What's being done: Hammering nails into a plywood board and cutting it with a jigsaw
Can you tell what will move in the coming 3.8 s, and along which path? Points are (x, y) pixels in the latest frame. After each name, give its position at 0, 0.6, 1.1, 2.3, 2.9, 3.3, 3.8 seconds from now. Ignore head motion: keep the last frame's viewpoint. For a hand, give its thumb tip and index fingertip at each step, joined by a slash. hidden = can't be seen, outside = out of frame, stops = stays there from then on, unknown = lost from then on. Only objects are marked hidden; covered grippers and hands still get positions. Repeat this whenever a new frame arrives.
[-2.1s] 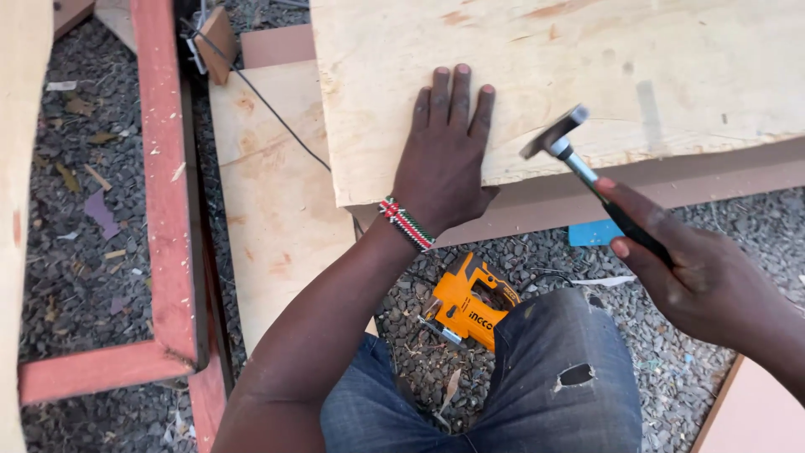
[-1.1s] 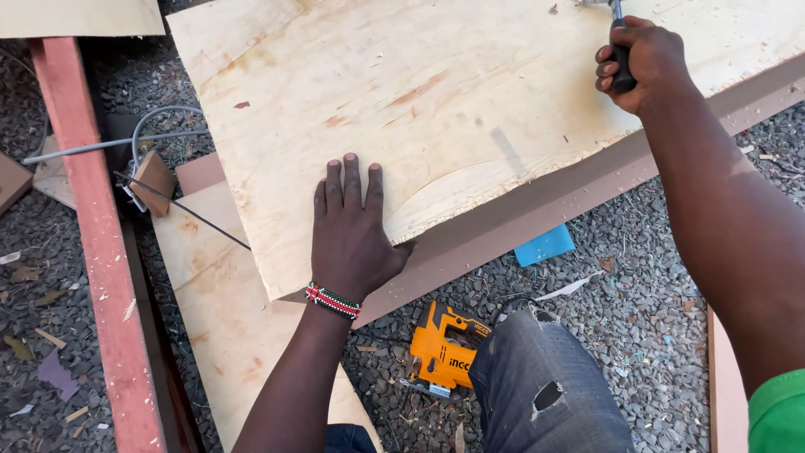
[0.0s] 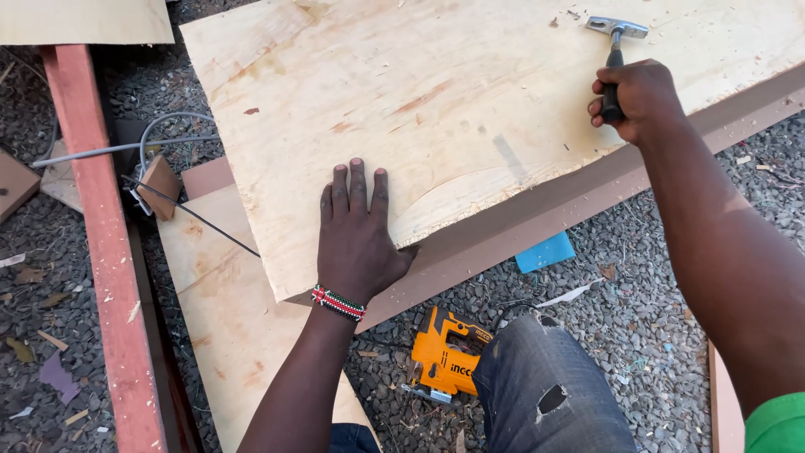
steel hammer with black grip: (615, 58) (625, 23) (558, 154) (436, 237) (445, 214) (406, 253) (399, 258)
small nail: hidden outside (466, 120) (352, 241) (336, 207) (341, 262) (333, 267)
left hand: (419, 245)/(380, 169) (422, 248)/(383, 172) (407, 256)/(383, 184) (372, 271)/(324, 213) (371, 271)/(325, 211) (372, 271)/(325, 210) (369, 272)/(332, 219)
right hand: (599, 74)/(603, 78) (597, 60)/(632, 45) (571, 223)/(555, 187) (489, 296)/(448, 239) (480, 283)/(450, 224) (461, 301)/(420, 250) (449, 309)/(414, 255)

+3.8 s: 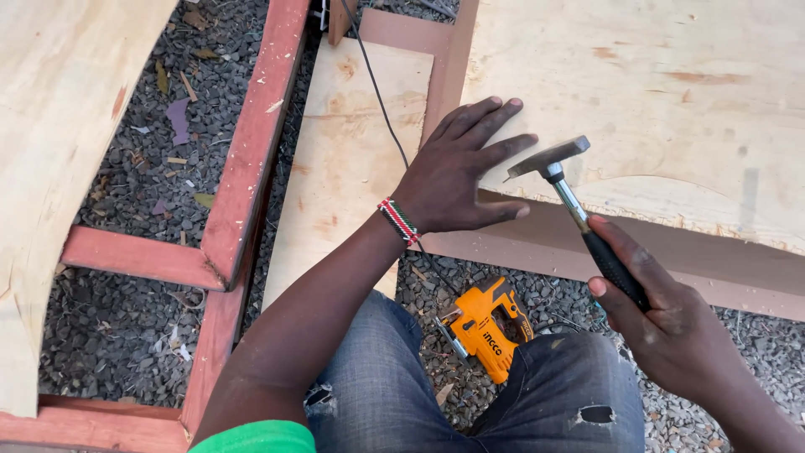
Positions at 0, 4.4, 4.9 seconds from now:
left hand: (525, 208)/(533, 136) (529, 98)/(498, 90) (518, 99)/(475, 78)

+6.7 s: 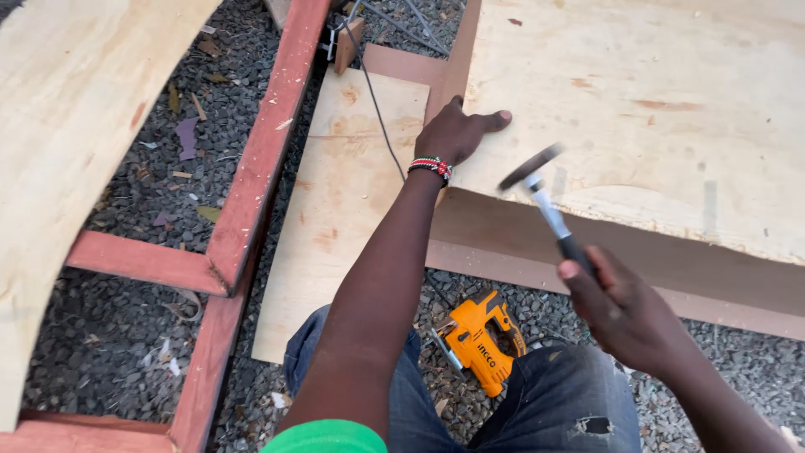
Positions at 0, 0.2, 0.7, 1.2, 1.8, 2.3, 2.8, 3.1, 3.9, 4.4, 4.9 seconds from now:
steel hammer with black grip: (553, 220) (757, 246) (538, 227) (586, 201) (713, 127) (702, 127) (699, 121) (708, 122) (719, 107) (696, 132) (696, 132)
left hand: (507, 116)/(458, 104) (508, 115)/(460, 104) (510, 115)/(460, 102) (511, 114)/(462, 101) (531, 120)/(483, 105) (537, 123)/(490, 75) (478, 93)/(449, 102) (471, 88)/(451, 107) (443, 306)/(423, 334) (378, 380)/(393, 341) (775, 360)/(745, 351)
right hand: (571, 267)/(578, 285) (692, 243)/(666, 257) (575, 271)/(577, 297) (586, 252)/(596, 272) (695, 171)/(726, 153) (693, 176)/(725, 146) (694, 170)/(723, 148) (701, 170)/(727, 149) (702, 158)/(736, 129) outside outside

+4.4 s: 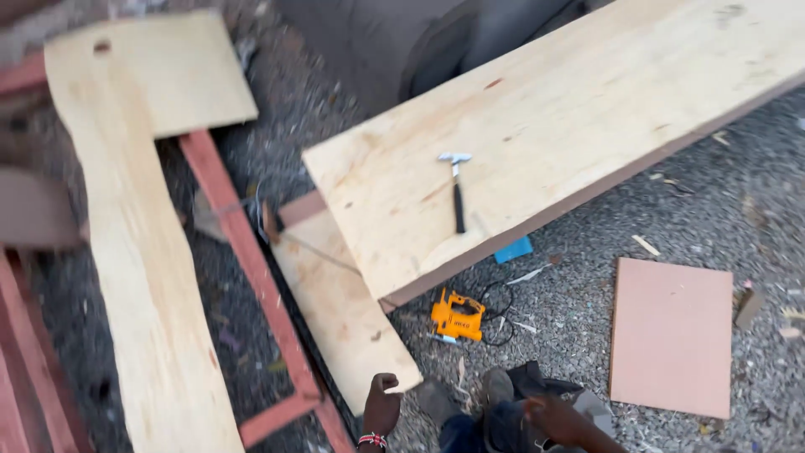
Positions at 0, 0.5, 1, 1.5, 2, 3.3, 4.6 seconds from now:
left hand: (400, 393)/(397, 374) (491, 309)/(489, 306) (639, 279)/(628, 280) (720, 159)/(707, 166) (712, 35)/(706, 31) (722, 122)/(726, 126) (601, 288)/(592, 282)
right hand: (525, 410)/(525, 413) (622, 379)/(609, 379) (748, 324)/(732, 326) outside/(803, 233) outside (778, 74)/(773, 79) (586, 282)/(582, 282)

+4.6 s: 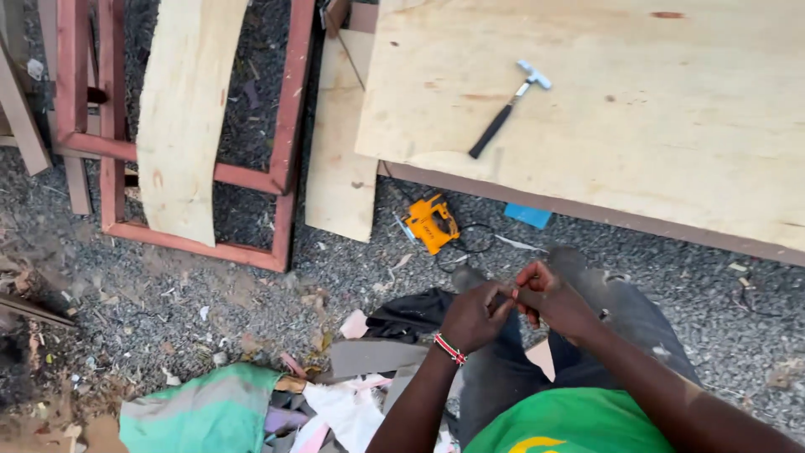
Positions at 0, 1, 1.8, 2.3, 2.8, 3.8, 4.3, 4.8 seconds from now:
steel hammer with black grip: (508, 108) (523, 120) (382, 114) (374, 98) (361, 75) (365, 67) stops
left hand: (515, 305)/(515, 295) (334, 146)/(335, 151) (373, 71)/(375, 71) (378, 72)/(378, 69) (380, 71)/(380, 68) (379, 70)/(380, 69) (379, 70)/(379, 69) (387, 78)/(372, 65)
right hand: (517, 290)/(516, 288) (511, 134)/(541, 144) (386, 160)/(388, 164) (383, 142)/(374, 155) (381, 118)/(369, 132) (384, 109)/(376, 121) (376, 108)/(374, 124) (385, 109)/(374, 122)

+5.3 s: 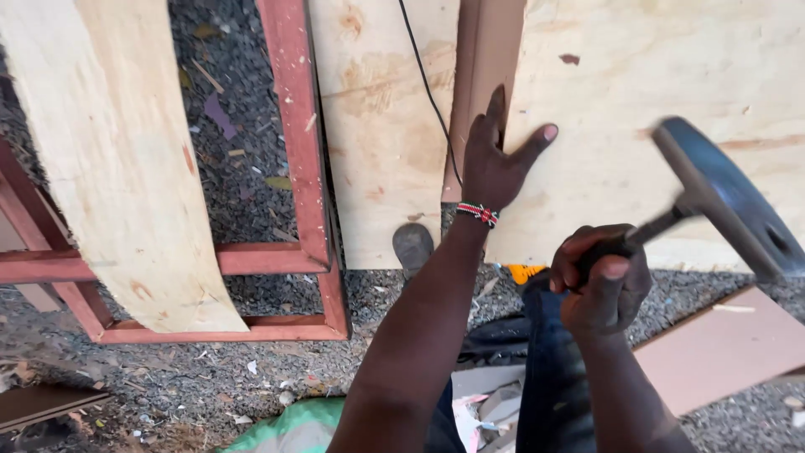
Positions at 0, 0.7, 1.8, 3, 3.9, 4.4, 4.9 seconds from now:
steel hammer with black grip: (660, 224) (664, 194) (588, 176) (638, 307) (646, 428) (614, 423) (572, 347)
left hand: (547, 133)/(493, 92) (549, 132)/(495, 91) (550, 129)/(494, 91) (552, 312)/(572, 284) (570, 419)/(571, 401) outside (475, 184)/(479, 176)
right hand: (612, 254)/(561, 248) (614, 239)/(575, 235) (585, 195)/(560, 222) (567, 340)/(573, 336) outside/(606, 448) (575, 451)/outside (532, 378)/(528, 372)

